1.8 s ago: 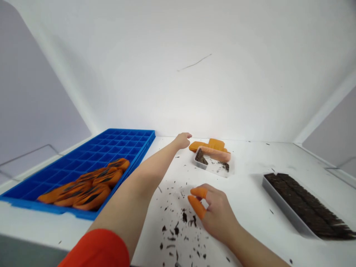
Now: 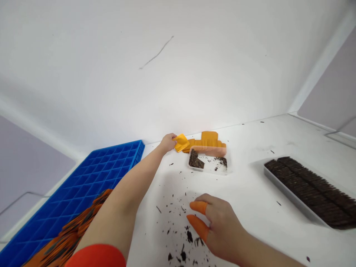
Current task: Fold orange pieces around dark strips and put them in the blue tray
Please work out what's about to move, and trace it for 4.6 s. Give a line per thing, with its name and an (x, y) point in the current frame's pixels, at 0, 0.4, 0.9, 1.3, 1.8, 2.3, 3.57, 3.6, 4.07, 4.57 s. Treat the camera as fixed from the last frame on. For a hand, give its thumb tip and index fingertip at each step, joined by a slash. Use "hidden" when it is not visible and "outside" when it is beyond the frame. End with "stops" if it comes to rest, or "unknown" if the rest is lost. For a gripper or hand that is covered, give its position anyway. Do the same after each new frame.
orange wrapper piece: (181, 143) (178, 142) (184, 168) (186, 210) (191, 210) (194, 229) (195, 224) (196, 224) (192, 227) (191, 221)
left hand: (176, 144)/(178, 139) (174, 143)/(173, 142) (178, 165)/(172, 163) (183, 191)/(178, 188) (169, 189)/(179, 195) (188, 237)/(189, 223) (193, 232)/(189, 220) (193, 231)/(190, 219) (188, 236)/(193, 231) (179, 218)/(189, 215)
right hand: (194, 215)/(190, 208) (193, 211)/(191, 205) (202, 198)/(208, 178) (189, 219)/(192, 207) (197, 209)/(203, 218) (193, 220)/(202, 229) (196, 219)/(197, 220) (196, 218)/(197, 218) (194, 222)/(200, 226) (195, 227)/(193, 208)

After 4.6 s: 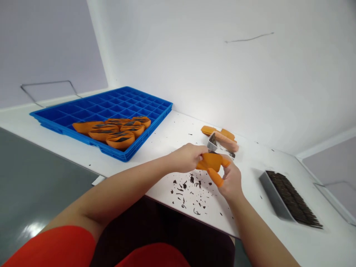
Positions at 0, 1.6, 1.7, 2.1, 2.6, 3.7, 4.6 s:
orange wrapper piece: (211, 162) (196, 158) (196, 157) (199, 160) (201, 166) (201, 163) (198, 163)
flat dark brown strip: (213, 140) hidden hidden (228, 139) (208, 153) (206, 154) (202, 157)
left hand: (199, 158)/(207, 160) (180, 162)/(188, 159) (180, 162)/(188, 159) (181, 163)/(189, 160) (186, 165)/(195, 163) (186, 165)/(195, 163) (188, 162)/(199, 151)

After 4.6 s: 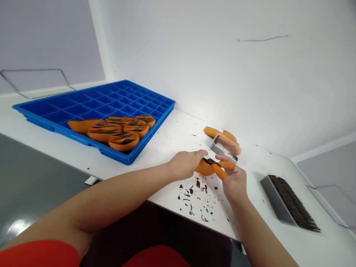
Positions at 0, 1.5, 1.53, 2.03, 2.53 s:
orange wrapper piece: (205, 168) (208, 166) (208, 166) (205, 169) (202, 177)
left hand: (193, 166)/(205, 154) (203, 161)/(205, 159) (203, 161)/(205, 160) (201, 160)/(203, 164) (204, 165)/(207, 163)
right hand: (215, 166)/(217, 165) (212, 165)/(210, 164) (212, 165)/(211, 164) (208, 166)/(213, 157) (208, 167)/(212, 160)

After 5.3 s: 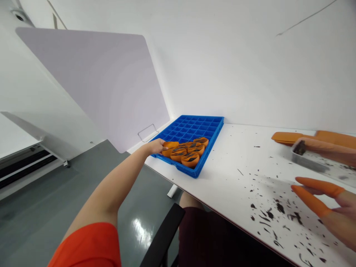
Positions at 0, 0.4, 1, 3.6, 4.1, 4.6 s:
orange wrapper piece: (170, 145) (172, 144) (174, 149) (174, 152) (174, 151) hidden
left hand: (169, 149)/(169, 151) (168, 149)/(170, 147) (169, 150)/(174, 151) (172, 157)/(174, 154) (173, 157)/(174, 155) (167, 131)/(168, 127)

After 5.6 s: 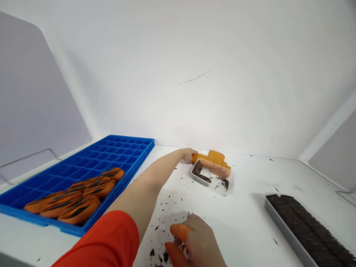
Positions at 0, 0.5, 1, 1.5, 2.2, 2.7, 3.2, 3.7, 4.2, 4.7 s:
orange wrapper piece: (199, 156) (198, 151) (197, 145) (192, 154) (192, 204) (189, 197) (186, 209) (203, 204) (200, 208) (198, 209)
right hand: (174, 240)/(175, 240) (174, 235)/(175, 231) (175, 233)/(175, 227) (190, 209)/(193, 201) (196, 204)/(198, 211) (203, 214)/(200, 200) (187, 221)/(186, 212) (200, 212)/(204, 222) (196, 218)/(198, 216) (193, 222)/(194, 219)

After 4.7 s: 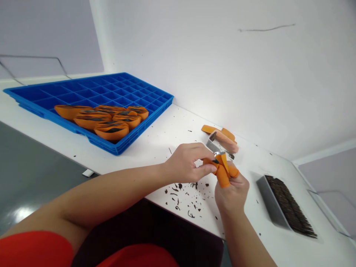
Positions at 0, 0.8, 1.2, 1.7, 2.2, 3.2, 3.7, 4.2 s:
orange wrapper piece: (219, 162) (219, 160) (209, 153) (208, 160) (209, 160) (208, 162) (208, 163) (207, 166)
narrow dark brown strip: hidden hidden hidden hidden hidden (213, 140) (227, 137) (216, 161)
left hand: (216, 167)/(214, 165) (208, 160)/(206, 161) (195, 157)/(199, 157) (191, 166)/(197, 163) (191, 164)/(197, 164) (193, 166)/(197, 164) (193, 167)/(198, 165) (195, 165)/(199, 166)
right hand: (215, 168)/(216, 166) (220, 172)/(222, 163) (239, 163)/(245, 153) (223, 139)/(220, 133) (219, 138)/(218, 134) (216, 144)/(214, 140) (230, 152)/(228, 141) (223, 180)/(222, 167)

